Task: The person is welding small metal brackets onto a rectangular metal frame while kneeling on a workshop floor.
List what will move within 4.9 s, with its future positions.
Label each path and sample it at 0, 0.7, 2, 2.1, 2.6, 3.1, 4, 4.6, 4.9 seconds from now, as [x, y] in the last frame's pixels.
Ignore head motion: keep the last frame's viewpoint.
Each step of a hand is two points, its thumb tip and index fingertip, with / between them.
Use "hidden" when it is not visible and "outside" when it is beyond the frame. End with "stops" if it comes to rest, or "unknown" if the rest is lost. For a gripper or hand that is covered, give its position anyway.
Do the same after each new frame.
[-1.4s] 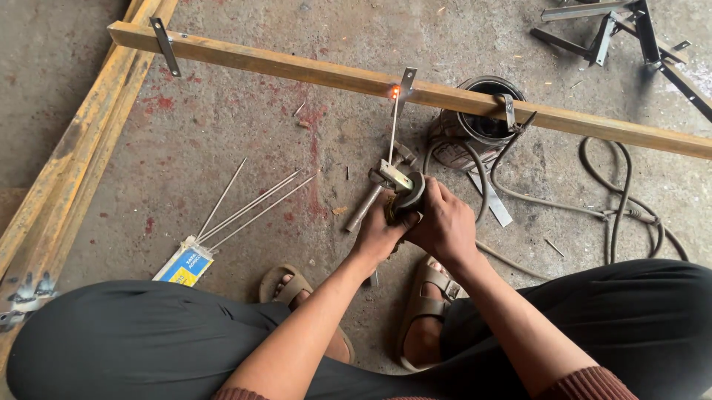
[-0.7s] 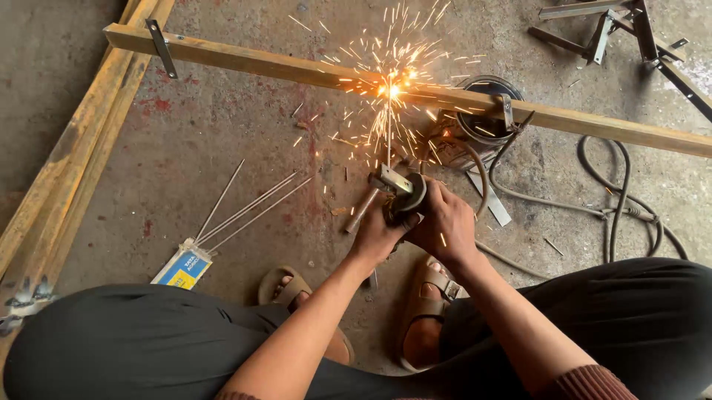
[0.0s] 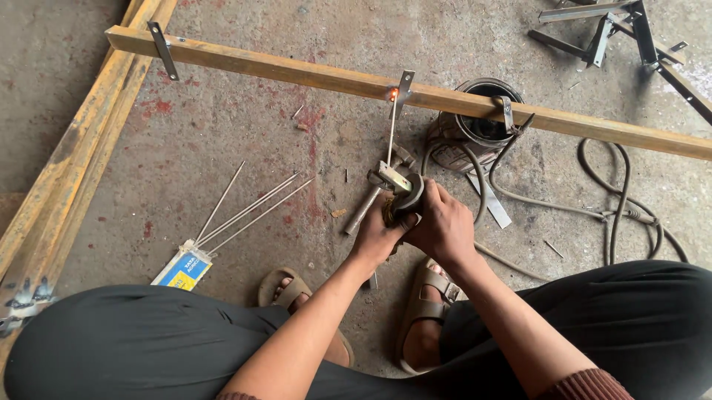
welding electrode holder with rod and yellow rag: [405, 191] [406, 191] [409, 187] [414, 191] [470, 203] stops
left hand: [417, 216]/[405, 204] [416, 215]/[405, 199] [413, 210]/[400, 192] [418, 213]/[404, 191] [433, 227]/[419, 225] [436, 230]/[426, 216] [431, 223]/[423, 211] stops
right hand: [402, 221]/[421, 178] [397, 222]/[420, 182] [400, 219]/[423, 178] [402, 220]/[425, 176] [448, 200]/[467, 195] [439, 202]/[455, 199] [436, 199]/[455, 190] [435, 198]/[453, 193] [440, 200]/[457, 196]

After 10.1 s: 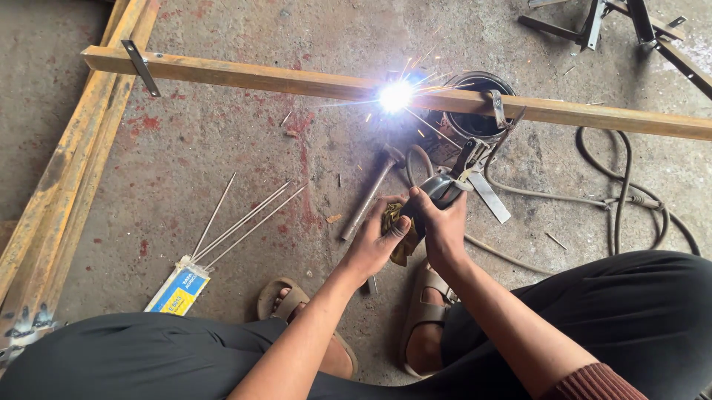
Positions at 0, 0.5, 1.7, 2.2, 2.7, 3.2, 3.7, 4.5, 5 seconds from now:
welding electrode holder with rod and yellow rag: [443, 189] [445, 188] [448, 189] [442, 187] [442, 187] [443, 185] [440, 184] [441, 186] [398, 178]
left hand: [408, 220]/[406, 204] [407, 219]/[408, 202] [409, 220]/[407, 202] [407, 221]/[406, 201] [407, 220]/[405, 200] [406, 222]/[406, 200] [406, 220]/[404, 197] [407, 221]/[406, 202] [375, 206]/[374, 199]
right hand: [417, 191]/[439, 181] [419, 193]/[444, 179] [418, 194]/[440, 182] [415, 191]/[441, 180] [416, 190]/[441, 175] [416, 189]/[441, 178] [413, 188]/[440, 177] [413, 194]/[442, 178] [370, 186]/[401, 170]

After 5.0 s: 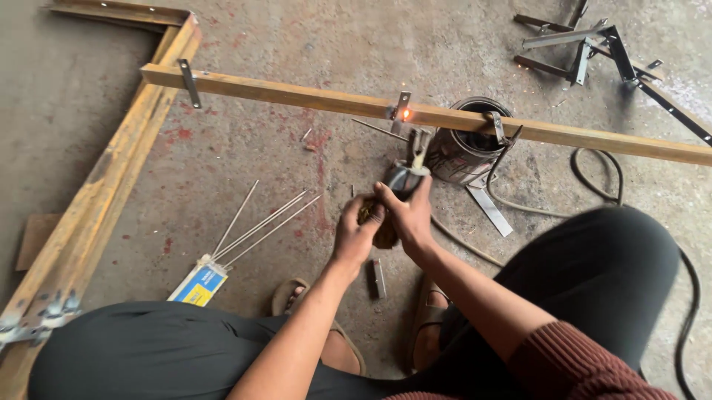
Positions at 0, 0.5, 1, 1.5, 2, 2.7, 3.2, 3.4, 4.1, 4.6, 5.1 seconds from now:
welding electrode holder with rod and yellow rag: [405, 181] [218, 176] [226, 179] [270, 168] [270, 167] [205, 149] [216, 142] [210, 138] [209, 137] [211, 129] [206, 130]
left hand: [383, 205]/[382, 200] [222, 213]/[220, 203] [223, 223]/[220, 220] [275, 191]/[280, 197] [274, 193]/[289, 205] [238, 184]/[227, 173] [257, 178]/[235, 168] [254, 172]/[242, 166] [254, 173]/[247, 172] [248, 169]/[239, 168] [248, 167]/[231, 161]
right hand: [379, 187]/[407, 174] [199, 198]/[223, 174] [212, 203]/[240, 181] [269, 196]/[286, 160] [274, 191]/[287, 154] [231, 168]/[206, 135] [239, 155]/[214, 125] [229, 155]/[204, 125] [231, 155]/[206, 123] [234, 149]/[215, 115] [225, 153]/[205, 116]

